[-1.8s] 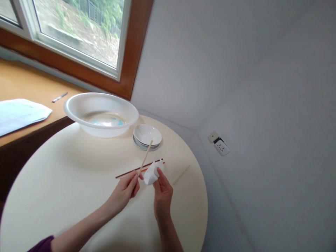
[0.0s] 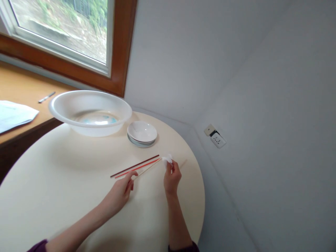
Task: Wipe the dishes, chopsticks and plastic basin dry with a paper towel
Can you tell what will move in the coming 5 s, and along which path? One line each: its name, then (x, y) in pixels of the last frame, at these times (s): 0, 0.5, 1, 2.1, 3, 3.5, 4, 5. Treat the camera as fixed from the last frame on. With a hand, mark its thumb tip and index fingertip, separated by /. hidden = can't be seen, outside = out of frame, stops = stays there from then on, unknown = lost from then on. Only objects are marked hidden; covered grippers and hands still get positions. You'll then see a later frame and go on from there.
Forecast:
white paper towel: (167, 160) (187, 161) (187, 164) hidden (150, 179) (144, 179) (148, 172) (169, 163)
light wooden chopstick: (145, 170) (150, 172) (153, 170) (141, 173) stops
light wooden chopstick: (182, 165) (182, 165) (182, 165) (176, 169) (149, 165) (146, 162) (149, 161) (154, 174)
left hand: (132, 182)/(138, 176) (127, 184)/(138, 176) (129, 182)/(137, 174) (130, 182)/(136, 175) (145, 185)/(143, 195) (142, 181)/(139, 191) (144, 180)/(139, 191) (138, 179)/(128, 191)
right hand: (170, 163)/(168, 160) (188, 163)/(188, 160) (187, 166)/(187, 162) (175, 177)/(176, 177) (145, 178)/(146, 181) (146, 172)/(146, 177) (156, 169)/(154, 171) (169, 165)/(170, 165)

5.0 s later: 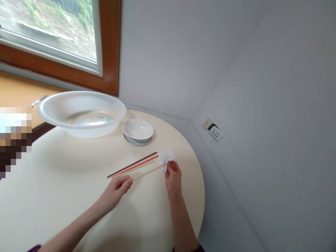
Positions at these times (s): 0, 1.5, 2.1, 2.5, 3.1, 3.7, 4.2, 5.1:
white paper towel: (166, 160) (139, 171) (161, 162) (162, 163) (164, 162) (167, 162) (167, 162) (115, 161)
light wooden chopstick: (147, 172) (147, 168) (146, 176) (140, 168) (140, 170) (138, 170) (139, 170) hidden
left hand: (134, 178)/(124, 190) (134, 180)/(132, 186) (135, 183)/(129, 191) (129, 176)/(126, 183) (126, 179)/(127, 183) (124, 177)/(127, 180) (124, 175)/(128, 175) (110, 159)/(111, 163)
right hand: (166, 162)/(168, 162) (137, 174)/(143, 171) (162, 163)/(166, 160) (164, 163)/(166, 160) (165, 164)/(166, 161) (169, 165)/(171, 162) (170, 166)/(171, 163) (131, 170)/(130, 166)

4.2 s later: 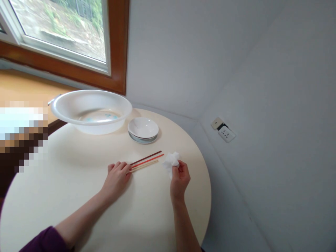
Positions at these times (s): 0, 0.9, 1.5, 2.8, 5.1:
white paper towel: (171, 161) (117, 158) (117, 158) (121, 161) (142, 174)
bunch of red and brown chopsticks: (140, 162) (135, 165) (150, 182) (168, 160) (173, 154)
left hand: (128, 172)/(132, 172) (114, 156)/(115, 160) (114, 155)/(116, 159) (117, 157)/(121, 160) unknown
right hand: (174, 166)/(175, 162) (135, 167)/(134, 163) (148, 184)/(145, 186) (177, 162)/(169, 158) (148, 170)/(152, 163)

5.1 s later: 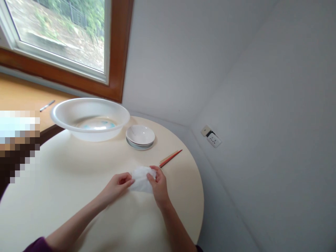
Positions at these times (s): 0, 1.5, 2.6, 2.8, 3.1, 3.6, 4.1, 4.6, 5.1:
white paper towel: (142, 179) (187, 184) stops
right hand: (148, 174)/(150, 168) (137, 191)/(139, 171) (129, 196)/(129, 179) stops

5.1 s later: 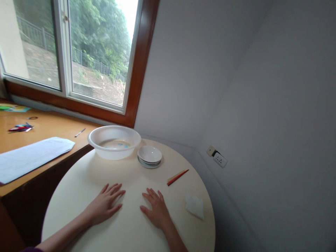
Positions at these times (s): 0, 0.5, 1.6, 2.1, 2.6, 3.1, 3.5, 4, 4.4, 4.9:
left hand: (120, 204)/(126, 192) (120, 205)/(126, 192) (131, 177)/(124, 184) (131, 175)/(124, 182) stops
right hand: (141, 207)/(142, 195) (141, 207)/(142, 195) (172, 168)/(167, 162) (154, 165)/(151, 161) (153, 165)/(151, 164) (153, 165)/(151, 164) (154, 165)/(151, 164) (154, 165)/(151, 165) (154, 165)/(151, 165) (159, 162)/(156, 161)

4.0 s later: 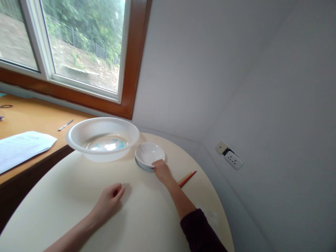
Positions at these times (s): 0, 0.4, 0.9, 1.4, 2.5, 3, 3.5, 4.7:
bunch of red and brown chopsticks: (185, 181) (185, 181) (185, 181) (185, 181) (185, 181) (183, 183) (177, 188) (143, 200)
stack of small white dishes: (150, 155) (150, 155) (156, 150) (182, 156) (181, 163) stops
left hand: (126, 186)/(116, 196) (126, 186)/(115, 196) (125, 186)/(115, 196) (125, 187)/(115, 196) (125, 188)/(115, 197) (125, 188)/(114, 197) (125, 187)/(115, 198) (127, 197)/(132, 185)
right hand: (155, 168)/(151, 166) (155, 167)/(151, 166) (161, 164)/(157, 163) (182, 167)/(181, 167) (190, 181)/(186, 169) (191, 190)/(182, 180) (173, 190)/(170, 187) (139, 204)/(140, 197)

